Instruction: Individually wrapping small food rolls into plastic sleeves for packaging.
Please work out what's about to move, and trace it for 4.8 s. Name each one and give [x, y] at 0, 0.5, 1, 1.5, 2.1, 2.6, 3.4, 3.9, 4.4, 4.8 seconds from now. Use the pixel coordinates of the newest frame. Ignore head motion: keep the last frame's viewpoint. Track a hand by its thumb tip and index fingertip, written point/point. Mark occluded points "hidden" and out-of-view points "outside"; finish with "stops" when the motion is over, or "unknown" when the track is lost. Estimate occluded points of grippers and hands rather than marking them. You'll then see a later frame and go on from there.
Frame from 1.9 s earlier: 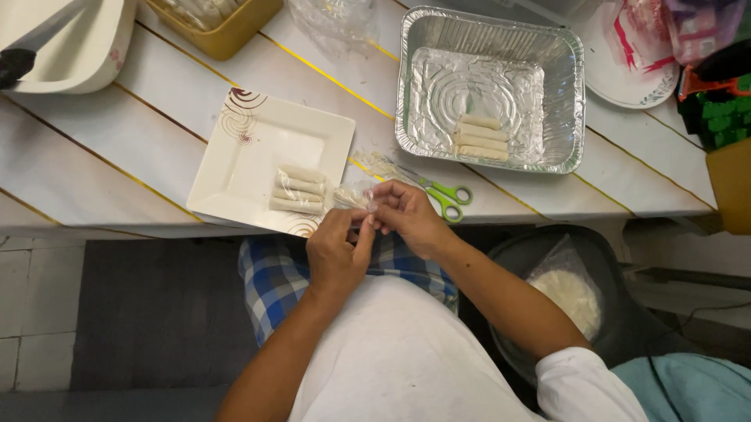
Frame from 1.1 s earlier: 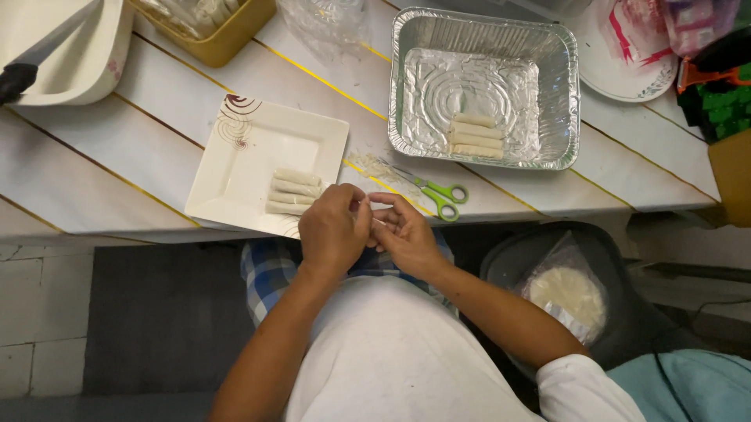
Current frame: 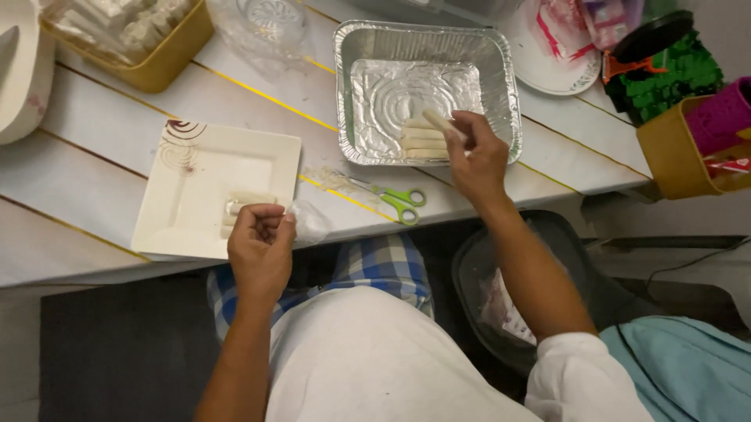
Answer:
clear plastic sleeve of rolls: [272, 215] [268, 212] [264, 212] [261, 223] [258, 228] [256, 225] [259, 219] [265, 219] [266, 217] [269, 211]
pale spring roll: [444, 125] [427, 133] [420, 138] stops
left hand: [287, 214]/[280, 212] [287, 215]/[279, 211] [318, 238]/[288, 219] [289, 245]/[288, 243] [285, 250]/[280, 247] [294, 242]/[281, 234] [277, 235]/[273, 235] [264, 232]/[271, 231] [291, 236]/[271, 223] [280, 225]/[275, 224]
right hand: [446, 132]/[452, 116] [425, 145]/[430, 127] [315, 222]/[313, 219] [321, 233]/[320, 230] [300, 262]/[295, 247] [304, 218]/[304, 229] [294, 215]/[297, 223] [294, 216]/[296, 221] [298, 216]/[296, 215] [297, 228]/[297, 222]

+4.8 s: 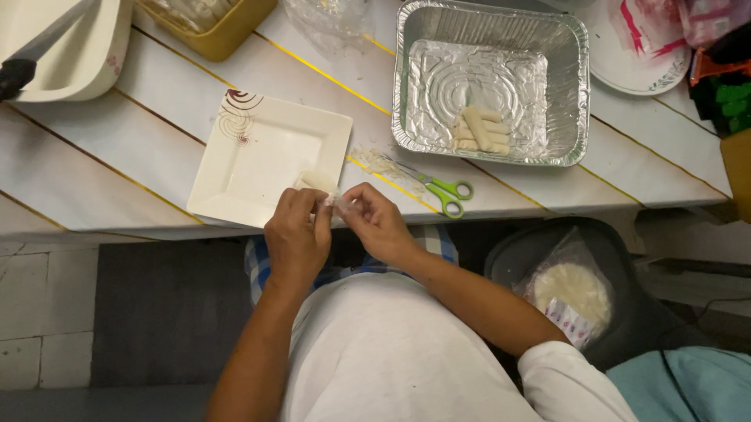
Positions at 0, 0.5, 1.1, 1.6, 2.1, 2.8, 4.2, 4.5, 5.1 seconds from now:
pale spring roll: [476, 129] [476, 129] [476, 129] [476, 129] [476, 129] [480, 129] [372, 228] [363, 220] [362, 222]
left hand: [328, 204]/[323, 202] [323, 202]/[330, 205] [322, 200]/[329, 202] [322, 215]/[338, 210] [320, 219]/[334, 204] [328, 214]/[341, 200] [332, 215]/[341, 196] [334, 217]/[337, 192] [340, 226]/[342, 215]
right hand: [342, 209]/[342, 202] [344, 200]/[341, 200] [350, 193]/[353, 193] [355, 199]/[359, 198] [354, 212]/[346, 211] [490, 139]/[499, 124] [387, 242]/[385, 232] [374, 233]/[377, 224] [366, 233]/[367, 224]

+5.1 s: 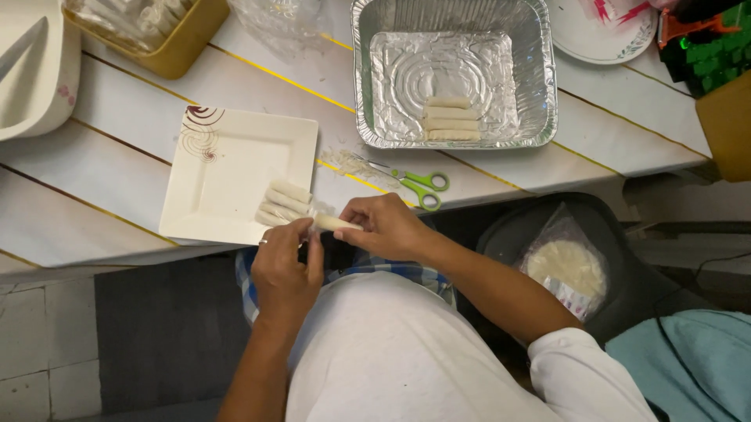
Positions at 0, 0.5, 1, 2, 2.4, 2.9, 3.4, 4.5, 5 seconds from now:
pale spring roll: [338, 224] [332, 224] [313, 211] [299, 204] hidden hidden hidden hidden hidden
left hand: [311, 232]/[311, 222] [321, 234]/[324, 238] [318, 234]/[322, 239] [316, 232]/[319, 237] [318, 232]/[322, 239] [315, 233]/[319, 240] [320, 232]/[324, 239] [329, 237]/[303, 230] [322, 228]/[319, 229]
right hand: [340, 236]/[341, 227] [340, 237]/[341, 227] [328, 221]/[332, 210] [328, 224]/[328, 207] [319, 213]/[330, 192] [312, 213]/[314, 195] [302, 213]/[308, 197] [323, 212]/[310, 193] [325, 205]/[312, 197]

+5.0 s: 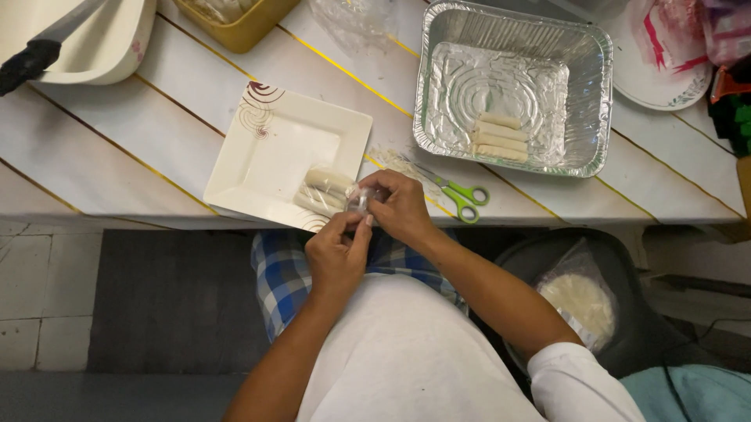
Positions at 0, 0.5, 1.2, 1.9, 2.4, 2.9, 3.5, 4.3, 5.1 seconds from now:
pale spring roll: [500, 121] [500, 121] [500, 121] [500, 121] [500, 121] [500, 119] [497, 119] [511, 110] [554, 118]
left hand: [369, 220]/[365, 221] [357, 218]/[352, 220] [370, 228]/[367, 233] [361, 228]/[355, 230] [359, 227]/[353, 229] [358, 228]/[353, 232] [365, 235]/[360, 236] [363, 235]/[359, 235] [360, 230]/[354, 232]
right hand: [369, 199]/[359, 189] [356, 203]/[354, 193] [360, 192]/[359, 179] [461, 176]/[465, 158] [544, 116]/[538, 104] [511, 120]/[511, 117] [505, 124]/[507, 117] [518, 117]/[521, 106] [567, 130]/[567, 118]

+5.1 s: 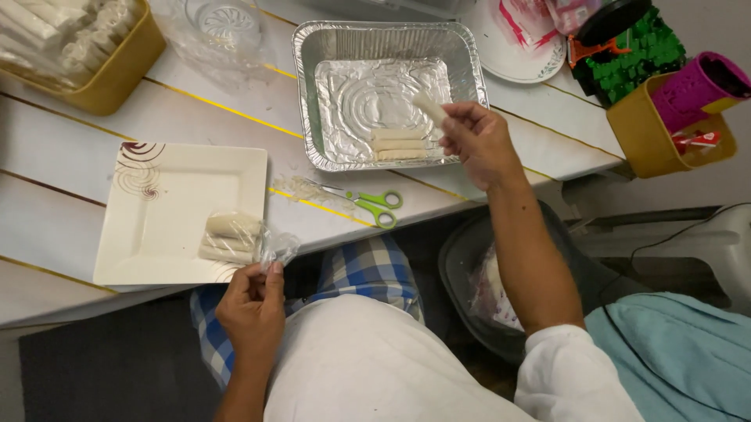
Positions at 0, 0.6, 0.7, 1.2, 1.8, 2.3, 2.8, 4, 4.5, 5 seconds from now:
pale spring roll: [433, 113] [315, 253] [308, 256] [294, 255] [264, 248] [249, 243] [233, 243] hidden hidden hidden
left hand: [275, 267]/[271, 270] [271, 268]/[269, 272] [274, 269]/[269, 272] [283, 271]/[273, 276] [279, 275]/[272, 276] [274, 275]/[270, 277] [280, 275]/[276, 277] [286, 269]/[282, 269] [283, 260]/[279, 262] [281, 242]/[276, 240]
right hand: [445, 121]/[445, 111] [328, 261]/[324, 244] [320, 264]/[317, 246] [302, 263]/[301, 247] [279, 255]/[283, 237] [278, 255]/[276, 236] [260, 249]/[265, 215] [277, 247]/[270, 221] [291, 239]/[281, 221] [273, 247]/[273, 237]

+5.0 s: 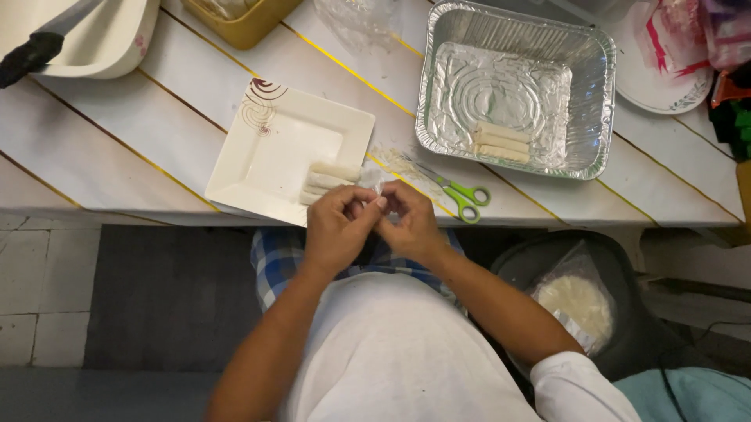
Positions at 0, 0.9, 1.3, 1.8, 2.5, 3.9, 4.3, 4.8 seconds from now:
clear plastic sleeve of rolls: [338, 183] [358, 181] [362, 172] [369, 168] [363, 161] [368, 193] [376, 202] [374, 189]
left hand: [381, 202]/[376, 200] [337, 162]/[369, 147] [337, 160]/[353, 147] [340, 168]/[359, 159] [363, 193]/[360, 155] [360, 208]/[371, 173] [370, 218]/[375, 186] [381, 208]/[371, 175]
right hand: [369, 205]/[372, 196] [337, 133]/[345, 130] [356, 115]/[361, 121] [352, 99]/[369, 105] [349, 114]/[351, 116] [439, 128]/[411, 136] [409, 177]/[408, 165] [368, 148]/[367, 154]

